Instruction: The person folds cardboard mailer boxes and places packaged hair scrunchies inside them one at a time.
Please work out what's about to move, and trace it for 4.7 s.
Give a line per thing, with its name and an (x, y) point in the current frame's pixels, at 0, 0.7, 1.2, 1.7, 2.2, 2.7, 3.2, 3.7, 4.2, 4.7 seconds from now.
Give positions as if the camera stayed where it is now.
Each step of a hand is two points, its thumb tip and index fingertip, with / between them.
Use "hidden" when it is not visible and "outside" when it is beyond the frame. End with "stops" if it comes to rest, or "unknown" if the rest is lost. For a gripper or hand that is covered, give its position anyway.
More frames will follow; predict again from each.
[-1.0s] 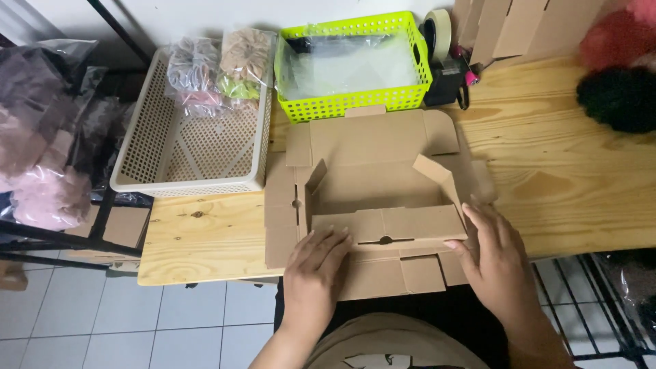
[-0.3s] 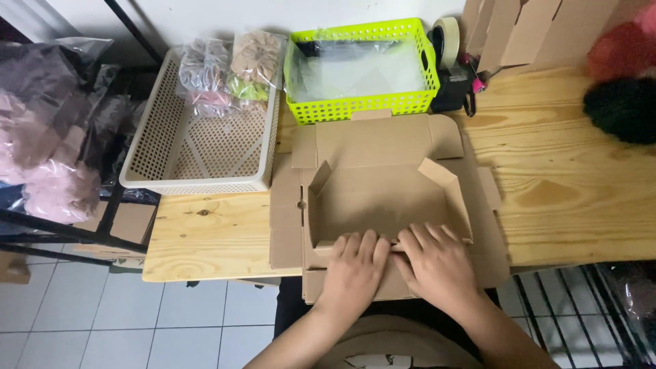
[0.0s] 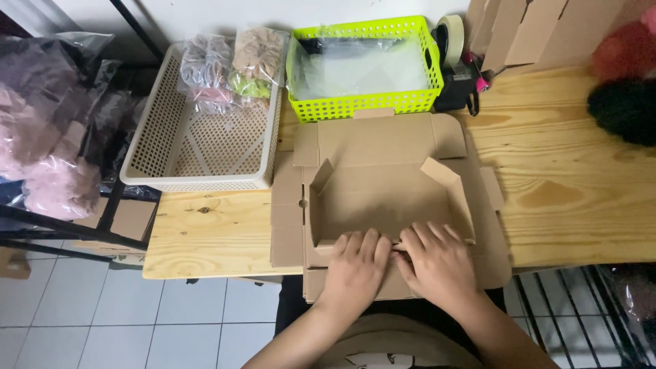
beige scrunchie in clear bag: (258, 53) (258, 53) (258, 53) (260, 49) (274, 55) (383, 172) (360, 216) (358, 215) (362, 210) (362, 210)
silver-grey scrunchie in clear bag: (206, 62) (206, 62) (206, 62) (206, 62) (206, 62) (206, 62) (206, 62) (214, 47) (276, 20) (418, 177)
left hand: (380, 246)/(378, 251) (366, 253)/(374, 256) (364, 268)/(375, 232) (243, 89)/(253, 73) (237, 86)/(261, 66) (334, 174)/(353, 166) (186, 54)/(159, 39) (219, 68)/(214, 78) (242, 58)/(240, 48) (375, 178)/(382, 152)
right hand: (400, 248)/(412, 251) (383, 261)/(405, 252) (391, 249)/(404, 252) (383, 251)/(403, 249) (399, 258)/(405, 210) (412, 164)/(399, 136) (374, 220)/(382, 194) (370, 218)/(375, 183) (412, 165)/(430, 73) (435, 215)/(414, 138)

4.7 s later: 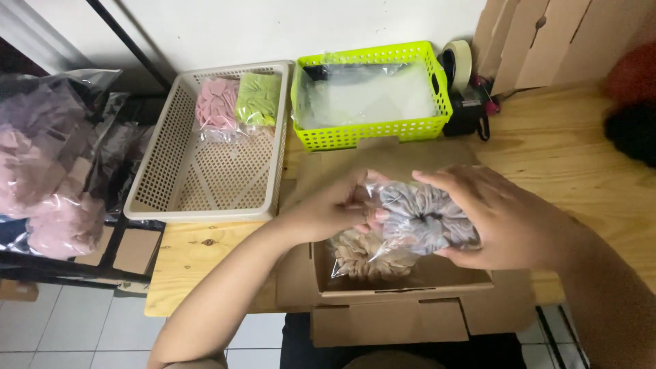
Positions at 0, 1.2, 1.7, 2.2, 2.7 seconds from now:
brown cardboard mailer box: (396, 220) (394, 226) (401, 228) (412, 227) (408, 230)
beige scrunchie in clear bag: (369, 256) (369, 256) (365, 260) (373, 271) (366, 257)
silver-grey scrunchie in clear bag: (425, 217) (433, 254) (436, 257) (453, 258) (441, 247)
left hand: (379, 219)/(386, 190) (326, 327)/(308, 214) (347, 319)/(321, 224) (357, 326)/(331, 234) (343, 300)/(318, 223)
right hand: (444, 256)/(420, 177) (496, 326)/(478, 210) (468, 314)/(463, 216) (503, 309)/(486, 220) (481, 292)/(514, 199)

